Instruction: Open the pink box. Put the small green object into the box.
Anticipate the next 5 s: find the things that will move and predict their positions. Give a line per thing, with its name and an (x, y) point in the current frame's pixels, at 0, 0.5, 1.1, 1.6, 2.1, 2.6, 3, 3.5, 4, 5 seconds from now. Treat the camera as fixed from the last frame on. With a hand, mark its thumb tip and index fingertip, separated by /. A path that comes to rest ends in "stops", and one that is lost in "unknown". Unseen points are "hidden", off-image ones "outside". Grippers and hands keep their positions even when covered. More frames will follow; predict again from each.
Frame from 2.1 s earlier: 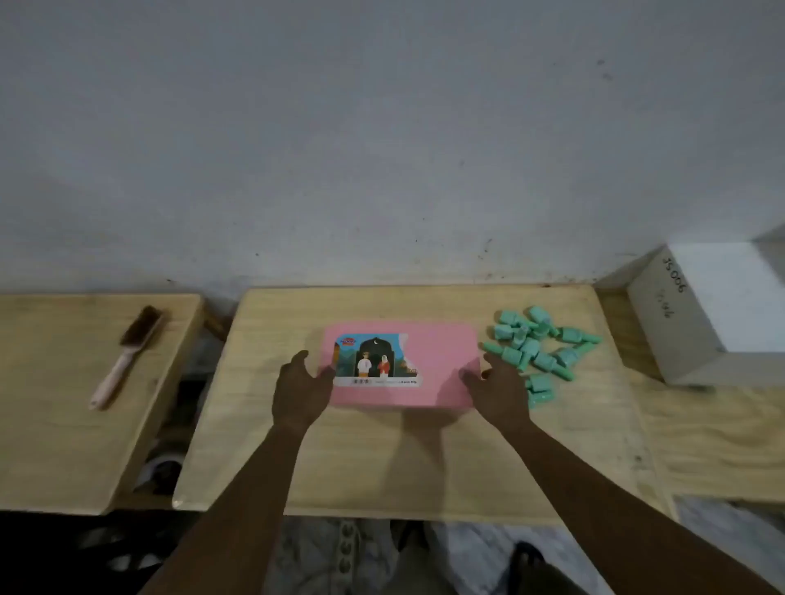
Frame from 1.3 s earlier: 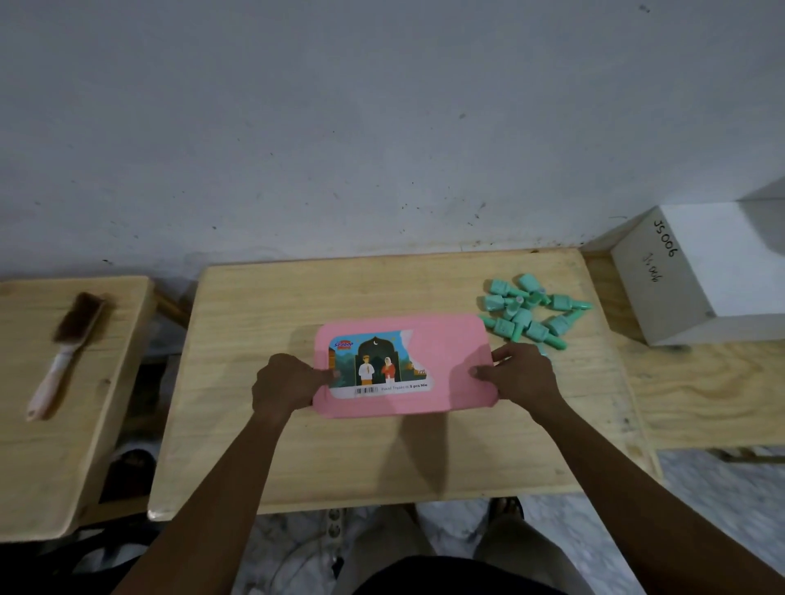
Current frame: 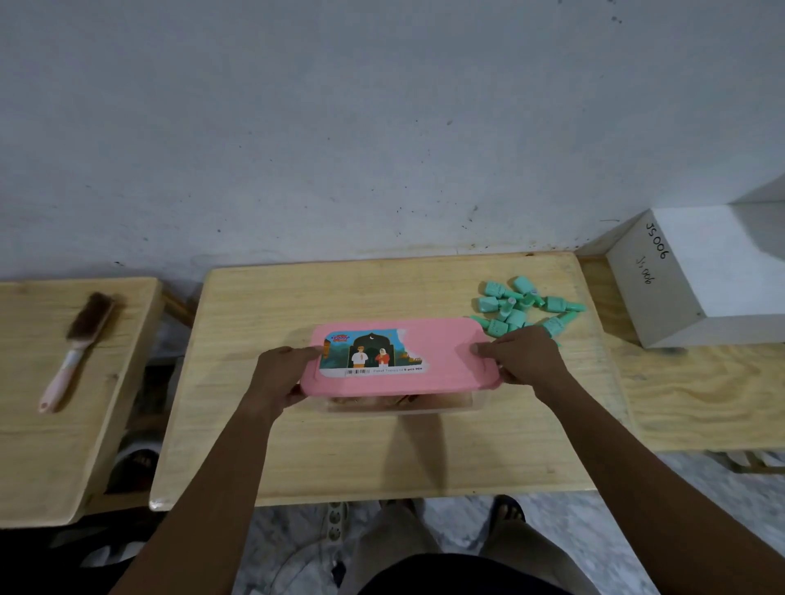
pink box lid with sticker: (402, 357) (399, 349) (395, 314) (385, 273) (382, 289) stops
small green bottle: (505, 309) (505, 309) (505, 309) (505, 309) (505, 309) (505, 309) (505, 309) (505, 309) (505, 309) (468, 328)
left hand: (325, 349)/(315, 359) (321, 343)/(320, 352) (311, 316)/(309, 329) (311, 276)/(309, 284) (324, 292)/(311, 289) (389, 313)/(391, 304) (447, 363)/(438, 350) (416, 374)/(402, 373) (427, 340)/(428, 314) (419, 317)/(423, 310)
right hand: (474, 349)/(491, 361) (475, 342)/(481, 347) (483, 301)/(479, 310) (458, 266)/(464, 274) (441, 291)/(453, 293) (453, 318)/(451, 313) (465, 371)/(461, 354) (463, 362)/(455, 352) (516, 305)/(518, 289) (463, 324)/(469, 321)

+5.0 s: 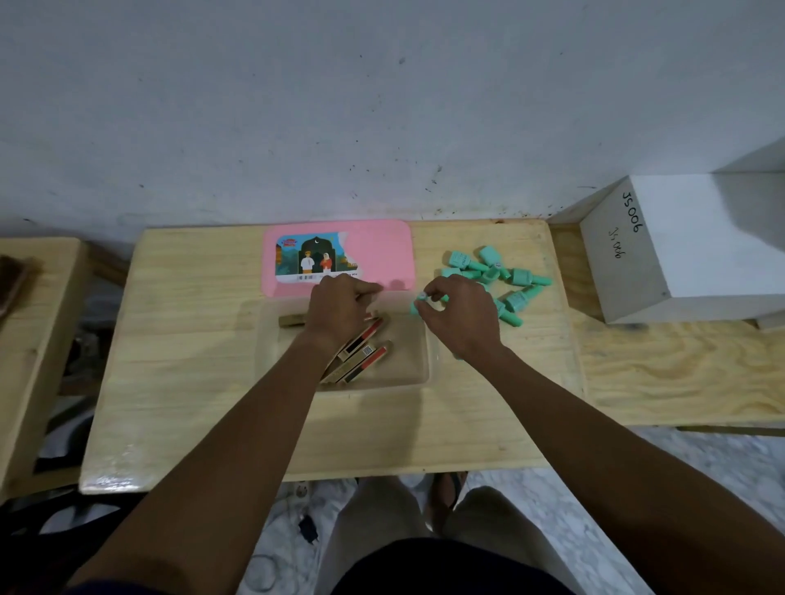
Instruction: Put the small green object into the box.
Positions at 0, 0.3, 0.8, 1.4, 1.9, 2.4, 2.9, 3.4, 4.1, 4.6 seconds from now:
small green bottle: (428, 302) (422, 308) (421, 308) hidden hidden (404, 308) stops
small green bottle: (487, 277) (487, 277) (487, 277) (506, 269) (508, 271) (466, 277) (416, 305) (411, 306) (422, 310) (422, 310)
left hand: (371, 292)/(377, 284) (369, 293)/(377, 286) (375, 293)/(379, 286) (464, 271)/(471, 267) (466, 278)/(471, 273) (387, 295)/(389, 290) (373, 295)/(382, 288) (372, 296)/(382, 289) (419, 294)/(418, 278) (459, 291)/(464, 284)
right hand: (418, 301)/(425, 298) (414, 305)/(423, 297) (418, 311)/(433, 298) (499, 272)/(500, 255) (508, 272)/(507, 263) (462, 283)/(467, 276) (407, 306)/(408, 295) (408, 307)/(412, 297) (462, 289)/(468, 280) (520, 321)/(516, 312)

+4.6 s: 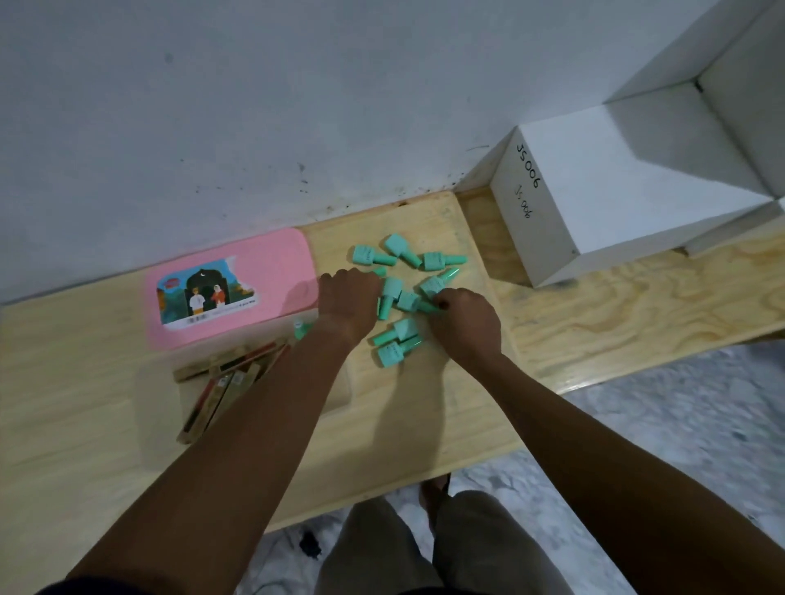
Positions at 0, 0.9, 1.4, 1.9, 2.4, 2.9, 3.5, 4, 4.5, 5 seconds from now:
small green bottle: (352, 310) (303, 323) (298, 341) (302, 343) stops
small green bottle: (416, 303) (354, 316) (316, 345) (317, 343) (322, 342) stops
small green bottle: (397, 331) (397, 331) (397, 331) (397, 331) (397, 331) (397, 331) (403, 327) (363, 331) (288, 366) (306, 357)
small green bottle: (396, 352) (396, 352) (396, 352) (396, 352) (396, 352) (396, 352) (406, 351) (417, 317) (324, 349) (327, 353)
left hand: (364, 296)/(371, 286) (285, 338)/(274, 304) (286, 356)/(301, 339) (298, 352)/(300, 336) (312, 339)/(313, 322) (385, 339)/(390, 328) (374, 330)/(384, 318) (350, 321)/(350, 315) (282, 347)/(274, 351) (309, 356)/(303, 355)
right hand: (437, 312)/(434, 302) (369, 311)/(374, 295) (326, 343)/(317, 335) (329, 334)/(324, 325) (366, 322)/(368, 306) (416, 343)/(420, 322) (434, 359)/(424, 346) (431, 323)/(424, 308) (332, 352)/(321, 343) (330, 355)/(319, 342)

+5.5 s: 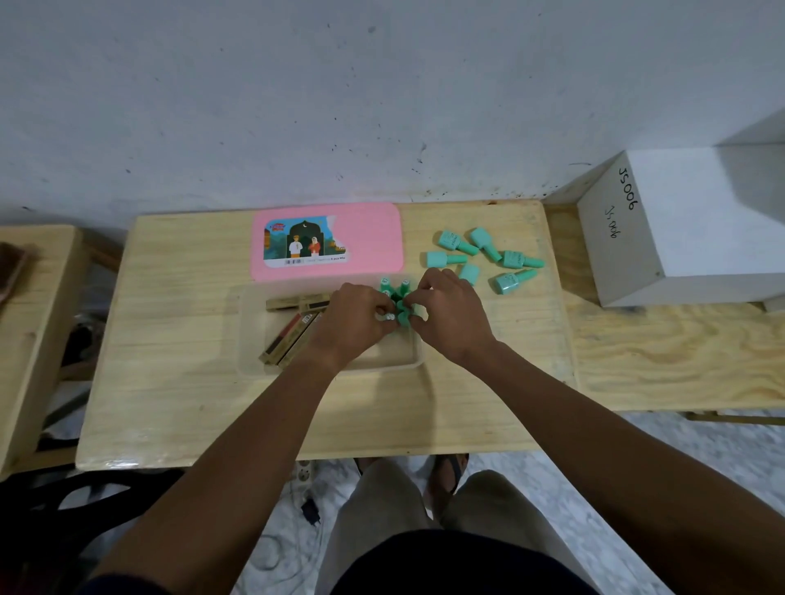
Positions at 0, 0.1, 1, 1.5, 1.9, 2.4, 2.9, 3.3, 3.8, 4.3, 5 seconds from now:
small green bottle: (470, 275) (470, 275) (470, 275) (470, 275) (472, 275) (472, 295) (407, 288) (368, 319) (385, 325) stops
small green bottle: (512, 281) (512, 281) (512, 281) (512, 281) (509, 282) (511, 303) (468, 280) (406, 319) (402, 322) stops
left hand: (398, 323)/(395, 312) (395, 324)/(396, 312) (395, 312)/(382, 308) (479, 280)/(471, 269) (471, 287)/(460, 279) (473, 288)/(464, 276) (408, 270)/(401, 271) (348, 309)/(355, 316) (381, 320)/(375, 325) (385, 330)/(384, 333) (379, 327)/(375, 333)
right hand: (414, 317)/(411, 301) (414, 317)/(411, 301) (411, 315)/(411, 300) (523, 287)/(515, 269) (537, 287)/(526, 272) (537, 307)/(527, 298) (488, 274)/(492, 259) (427, 308)/(420, 297) (412, 314)/(399, 305) (424, 329)/(411, 323) (422, 332)/(409, 324)

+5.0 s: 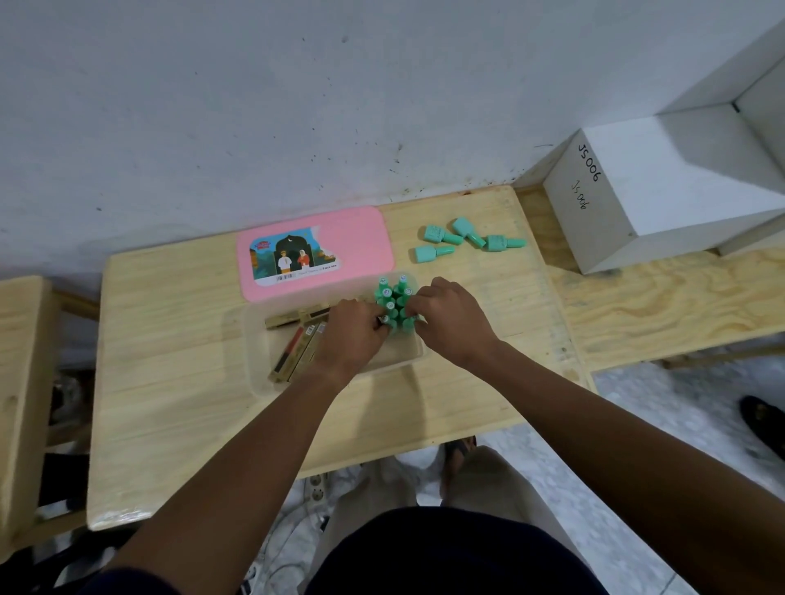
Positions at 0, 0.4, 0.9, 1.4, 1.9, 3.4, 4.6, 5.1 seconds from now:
small green bottle: (466, 231) (466, 231) (466, 231) (477, 238) (489, 223) (389, 339) hidden hidden
small green bottle: (502, 243) (502, 243) (502, 243) (500, 244) (514, 247) (409, 332) stops
left hand: (387, 325)/(384, 332) (395, 324)/(392, 325) (416, 283)/(411, 269) (476, 241)/(480, 226) (484, 221)/(492, 217) (383, 346)/(398, 336) (411, 314)/(411, 295) (442, 245)/(442, 234)
right hand: (429, 323)/(415, 318) (427, 323)/(418, 319) (451, 274)/(452, 269) (519, 243)/(509, 227) (526, 247)/(521, 238) (418, 333)/(410, 324) (423, 299)/(433, 294) (464, 233)/(462, 228)

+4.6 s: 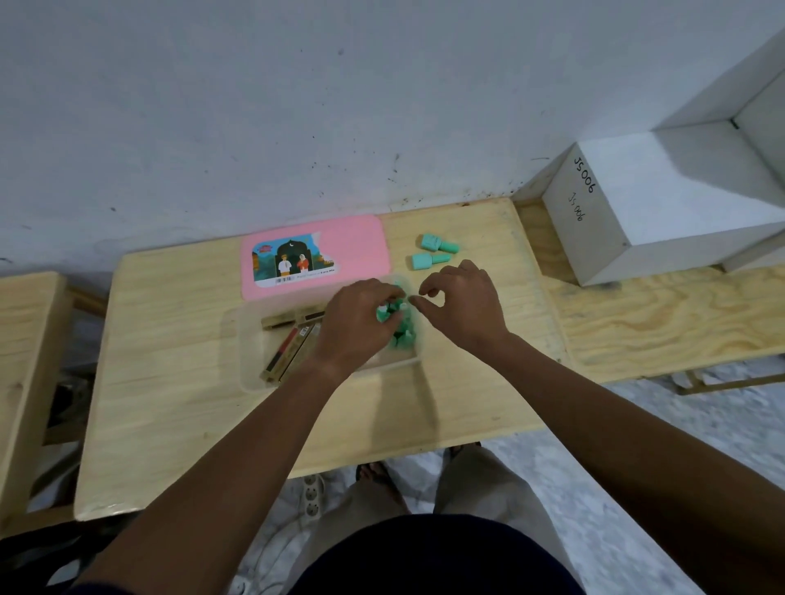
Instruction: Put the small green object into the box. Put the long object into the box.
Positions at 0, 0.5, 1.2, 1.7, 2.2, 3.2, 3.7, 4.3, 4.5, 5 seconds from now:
small green bottle: (427, 260) (438, 253) (440, 223) (390, 268) (381, 341) (391, 347) (390, 344) hidden hidden hidden
small green bottle: (437, 244) (442, 239) (471, 236) (435, 256) (413, 333) (405, 347) (406, 344) (405, 352) stops
left hand: (400, 312)/(401, 294) (437, 250)/(438, 240) (440, 224)/(445, 217) (375, 255)/(387, 239) (369, 334)/(386, 325) (380, 352)/(396, 344) (385, 355)/(392, 341) (302, 343)/(304, 331) (279, 345)/(276, 329) (279, 344)/(276, 345)
right hand: (413, 299)/(424, 295) (460, 239)/(458, 235) (480, 227)/(478, 220) (454, 244)/(455, 235) (429, 328)/(417, 321) (410, 340)/(402, 338) (408, 337)/(403, 329) (349, 309)/(338, 294) (326, 302)/(315, 282) (332, 282)/(321, 280)

